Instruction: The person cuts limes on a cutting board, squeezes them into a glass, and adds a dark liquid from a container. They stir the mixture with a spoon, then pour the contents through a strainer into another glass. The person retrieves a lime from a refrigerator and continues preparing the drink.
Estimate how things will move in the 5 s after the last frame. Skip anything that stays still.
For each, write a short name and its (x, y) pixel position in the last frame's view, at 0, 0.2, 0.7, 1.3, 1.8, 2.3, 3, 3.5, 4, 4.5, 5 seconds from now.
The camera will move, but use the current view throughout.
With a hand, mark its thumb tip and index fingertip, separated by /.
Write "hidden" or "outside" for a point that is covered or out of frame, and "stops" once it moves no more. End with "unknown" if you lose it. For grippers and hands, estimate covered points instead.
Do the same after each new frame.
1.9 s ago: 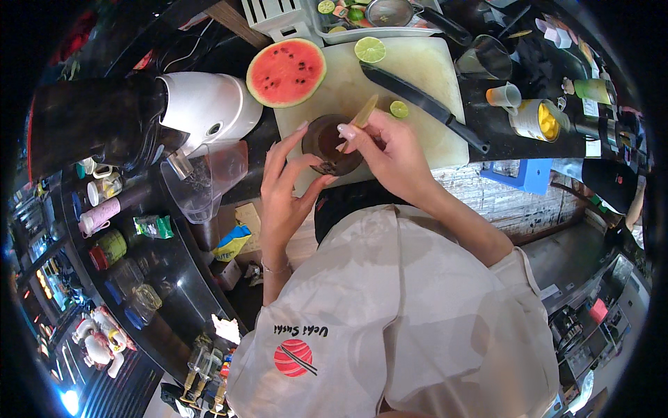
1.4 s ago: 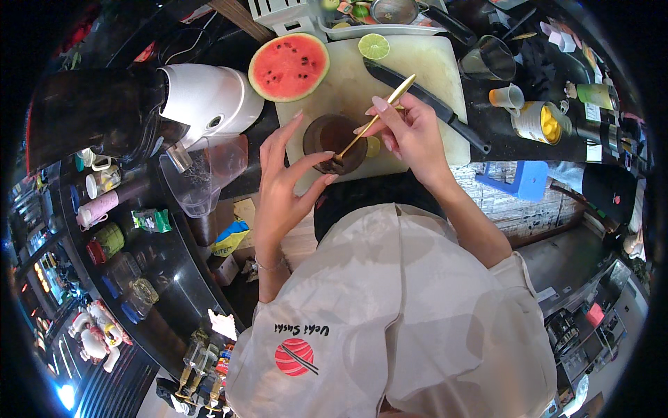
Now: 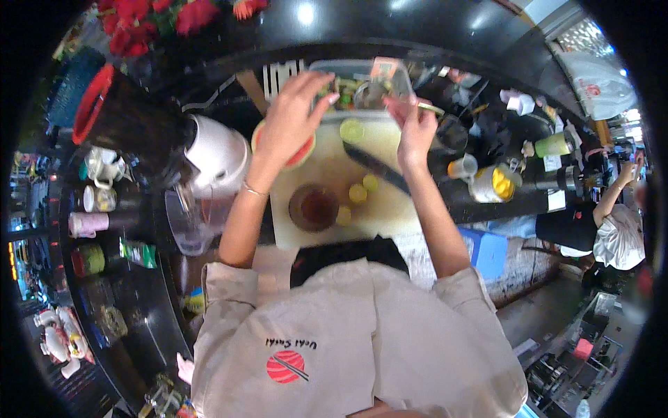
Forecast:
long gold spoon: (409, 102) (413, 122) (426, 153) (480, 185) hidden hidden (395, 161) (394, 153) (393, 151) hidden hidden
translucent graduated shaker cup: (313, 207) (313, 207) (322, 205) (370, 173) (388, 180) (390, 177) (290, 209) (288, 194) (290, 195) hidden hidden
left hand: (329, 100)/(328, 85) (287, 169)/(284, 164) (346, 224)/(305, 181) (387, 196)/(356, 106) (397, 188)/(345, 79) (382, 196)/(350, 84) (319, 224)/(271, 188) (317, 209)/(269, 178) (285, 235)/(232, 215) (432, 243)/(435, 213) (505, 343)/(519, 333)
right hand: (416, 96)/(405, 100) (429, 121)/(420, 123) (451, 154)/(439, 153) (478, 175)/(464, 171) (471, 177)/(459, 171) (469, 173)/(456, 166) (400, 181)/(393, 166) (399, 171)/(392, 156) (393, 178)/(387, 162) (441, 267)/(446, 255) (469, 357)/(476, 352)

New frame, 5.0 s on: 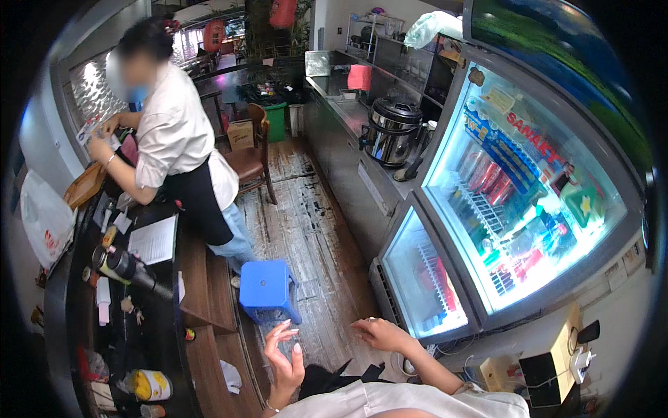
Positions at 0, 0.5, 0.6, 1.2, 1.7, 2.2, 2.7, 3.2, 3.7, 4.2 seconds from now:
clear drinking glass: hidden hidden hidden (422, 71) (452, 96) (470, 109) (400, 81) (363, 65) (336, 101) (302, 229)
left hand: (297, 346)/(276, 331) (281, 193)/(269, 181) (284, 178)/(273, 167) (323, 106)/(317, 100) (315, 69)/(312, 64) (311, 56)/(309, 52) (334, 51)/(334, 47) (337, 59)/(344, 57) (350, 103)/(355, 115) (390, 202)/(395, 221)
right hand: (359, 336)/(351, 326) (343, 151)/(340, 135) (345, 131)/(344, 118) (410, 75)/(419, 77) (443, 98)/(459, 100) (462, 111)/(476, 117) (395, 83)/(409, 89) (362, 76)/(377, 70) (339, 117)/(347, 116) (310, 230)/(296, 257)

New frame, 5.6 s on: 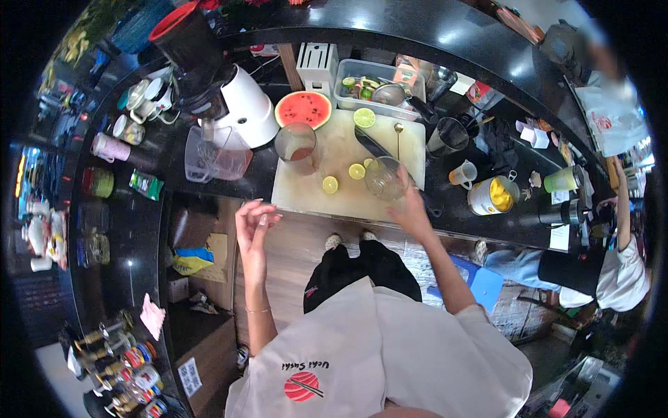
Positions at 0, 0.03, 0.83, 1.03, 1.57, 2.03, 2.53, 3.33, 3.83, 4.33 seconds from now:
translucent graduated shaker cup: (297, 147) (297, 147) (297, 147) (297, 147) (297, 147) (297, 147) (297, 147) (321, 152) (349, 149) (358, 149)
small metal mesh strainer: (389, 95) (389, 95) (389, 95) (394, 93) (394, 93) (396, 89) (402, 141) (389, 171) (392, 172) (395, 172)
left hand: (264, 217)/(259, 203) (263, 212)/(258, 198) (245, 210)/(243, 200) (247, 200)/(246, 190) (251, 196)/(250, 186) (249, 197)/(249, 188) (312, 177)/(272, 144) (323, 175)/(303, 130) (338, 168)/(357, 129) (338, 167)/(371, 133)
right hand: (389, 199)/(397, 170) (397, 199)/(402, 171) (414, 97)/(418, 88) (413, 100)/(417, 89) (413, 94)/(415, 92) (410, 85)/(411, 78) (435, 168)/(439, 169) (407, 199)/(412, 200) (405, 199)/(407, 200) (403, 201)/(405, 201)

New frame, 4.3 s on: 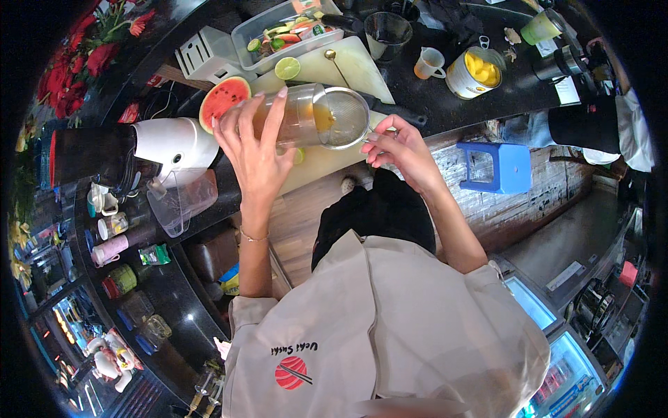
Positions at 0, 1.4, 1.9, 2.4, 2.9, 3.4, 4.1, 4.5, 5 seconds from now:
translucent graduated shaker cup: (288, 116) (291, 112) (291, 112) (291, 113) (288, 137) (257, 142) (259, 127) (240, 146) (238, 148)
small metal mesh strainer: (339, 117) (339, 118) (340, 118) (338, 117) (341, 116) (342, 114) (263, 100) (236, 132) (233, 137)
left hand: (285, 143)/(287, 93) (280, 141)/(295, 90) (281, 140)/(296, 90) (288, 144)/(277, 90) (309, 148)/(256, 104) (284, 155)/(228, 124) (291, 137)/(242, 108) (277, 145)/(226, 136) (269, 141)/(228, 142)
right hand: (373, 137)/(376, 133) (371, 137)/(373, 133) (370, 134)/(374, 134) (369, 132)/(362, 147) (372, 127)/(363, 146) (380, 123)/(373, 141) (311, 88)/(311, 106) (388, 76)/(370, 50) (328, 141)/(361, 71)

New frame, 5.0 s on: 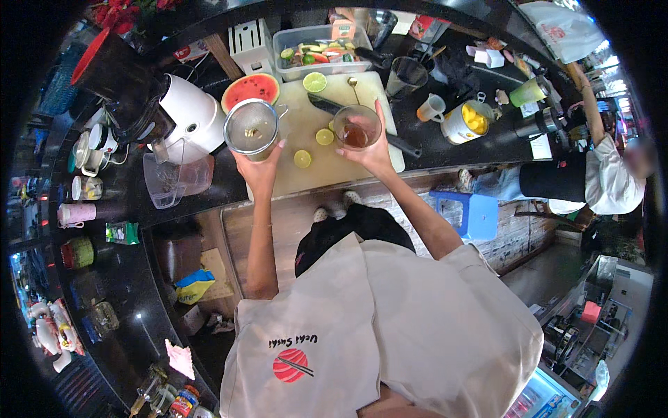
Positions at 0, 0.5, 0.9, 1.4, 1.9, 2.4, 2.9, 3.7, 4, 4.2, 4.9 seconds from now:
clear drinking glass: (356, 129) outside hidden hidden hidden (372, 119) (353, 136) stops
small plastic measuring cup with handle: (431, 108) (431, 108) (431, 108) (431, 108) (431, 108) (431, 108) (431, 108) (426, 110) (419, 113) (392, 115) (363, 119)
left hand: (281, 141)/(241, 132) (279, 140)/(238, 131) (279, 144)/(234, 137) (279, 144)/(236, 134) (276, 144)/(233, 136) (279, 148)/(230, 139) (277, 186)/(241, 173) (283, 186)/(250, 169) (287, 187)/(261, 168) (291, 187)/(268, 168) (285, 197)/(270, 179)

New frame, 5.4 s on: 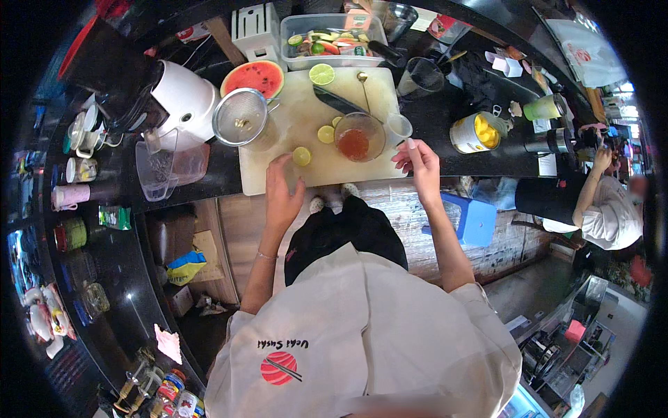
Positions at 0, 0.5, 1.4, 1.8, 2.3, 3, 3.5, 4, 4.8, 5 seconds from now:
small metal mesh strainer: (240, 117) (240, 117) (240, 117) (239, 112) (368, 134) (358, 133) (369, 130) (373, 128) stops
small plastic measuring cup with handle: (398, 129) (437, 120) (435, 113) (435, 113) (435, 113) (435, 113) (435, 113) (435, 113) hidden hidden
small lime half: (302, 157) (302, 157) (296, 170) (285, 184) (292, 176) (372, 158) (370, 136) (374, 138) (375, 126) (373, 119)
left hand: (299, 180)/(289, 155) (308, 171)/(296, 143) (306, 181)/(292, 157) (298, 192)/(283, 171) (303, 186)/(286, 164) (353, 185)/(344, 169) (402, 168)/(411, 179) (400, 161)/(407, 171) stops
right hand: (410, 141)/(397, 147) (434, 130)/(427, 131) (389, 90)/(388, 92) (259, 94)/(267, 111) (394, 140)/(388, 159) (370, 177)/(372, 142) (378, 147)/(375, 125) (377, 151)/(377, 128) (364, 136)/(380, 121) (370, 126)/(369, 116)

